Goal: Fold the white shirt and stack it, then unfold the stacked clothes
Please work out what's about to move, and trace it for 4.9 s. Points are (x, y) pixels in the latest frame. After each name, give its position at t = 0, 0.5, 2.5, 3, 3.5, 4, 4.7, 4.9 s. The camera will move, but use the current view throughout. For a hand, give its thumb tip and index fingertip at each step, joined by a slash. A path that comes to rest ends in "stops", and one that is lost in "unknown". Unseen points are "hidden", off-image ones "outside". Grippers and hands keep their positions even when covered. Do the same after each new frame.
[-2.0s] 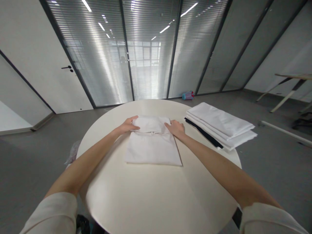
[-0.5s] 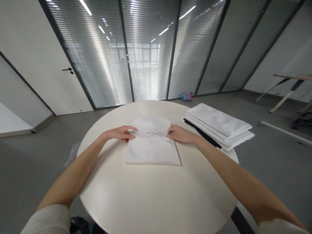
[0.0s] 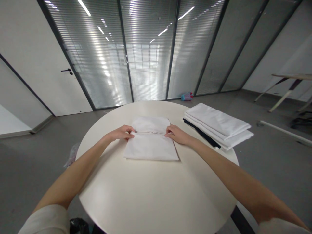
white shirt: (152, 138) (154, 138) (159, 151) (166, 150) (165, 152) (165, 153) (168, 152) (168, 151)
left hand: (136, 137)/(135, 135) (159, 156)/(161, 140) unknown
right hand: (166, 134)/(167, 134) (166, 135)/(167, 135) (142, 134)/(149, 138) (151, 130)/(156, 137) (148, 135)/(153, 140) (147, 139)/(154, 141) (161, 126)/(168, 132) (163, 125)/(170, 131)

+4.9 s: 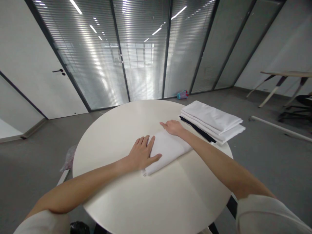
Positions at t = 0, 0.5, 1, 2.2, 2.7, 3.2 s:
white shirt: (166, 148) (156, 146) (153, 146) (148, 123) (151, 136) (157, 133)
left hand: (161, 155)/(154, 137) (152, 149)/(146, 139) (158, 156)/(163, 143) (137, 126)/(136, 122) (150, 146)/(149, 129) (147, 142)/(146, 132)
right hand: (160, 123)/(167, 129) (160, 124)/(162, 125) (156, 126)/(158, 125) (159, 119)/(160, 116) (154, 132)/(151, 124) (164, 122)/(168, 125)

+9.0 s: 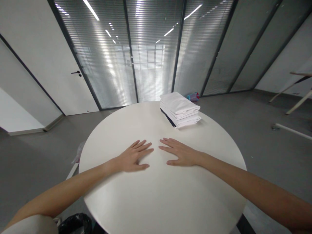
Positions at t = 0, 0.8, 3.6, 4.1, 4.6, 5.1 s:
white shirt: (179, 103) (179, 103) (108, 111) (142, 96) (160, 126) (162, 130)
stack of folded clothes: (179, 114) (179, 114) (114, 123) (114, 122) stops
right hand: (167, 165)/(159, 147) (172, 142)/(181, 148) (112, 109)/(116, 102) (154, 102)/(152, 92) (167, 136)/(164, 125) (170, 125)/(167, 126)

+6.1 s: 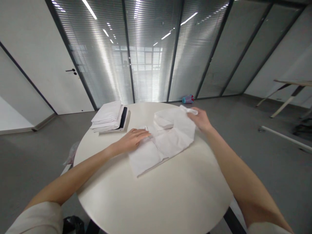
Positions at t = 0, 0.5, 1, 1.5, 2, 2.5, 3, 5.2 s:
white shirt: (163, 140) (153, 145) (147, 157) (153, 171) (152, 164) (151, 166) (151, 164) (155, 126)
left hand: (139, 140)/(150, 137) (114, 146)/(117, 148) (111, 153)/(118, 152) (148, 144)/(147, 143) (145, 126)/(145, 125) (159, 156)/(160, 150) (152, 138)/(153, 140) (148, 97)/(147, 92)
right hand: (187, 116)/(186, 115) (175, 128)/(171, 126) (189, 155)/(187, 157) (172, 152)/(167, 146) (177, 118)/(176, 118) (163, 119)/(161, 108) (168, 120)/(168, 103) (186, 130)/(177, 106)

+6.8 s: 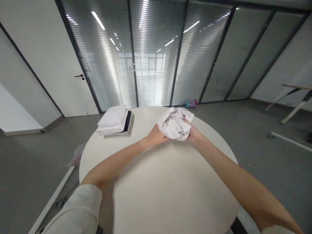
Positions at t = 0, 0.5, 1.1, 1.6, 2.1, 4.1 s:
white shirt: (175, 124) (163, 106) (155, 117) stops
second white garment: (113, 116) (113, 116) (114, 116) (113, 115) (145, 128) (148, 170)
left hand: (168, 137)/(172, 127) (134, 121)/(135, 116) (106, 119)/(103, 118) (108, 119)/(108, 114) (99, 109)/(105, 111) (110, 163)/(115, 164)
right hand: (179, 116)/(172, 118) (163, 109)/(167, 97) (137, 119)/(140, 110) (117, 118)/(118, 118) (160, 122)/(158, 118) (185, 139)/(180, 137)

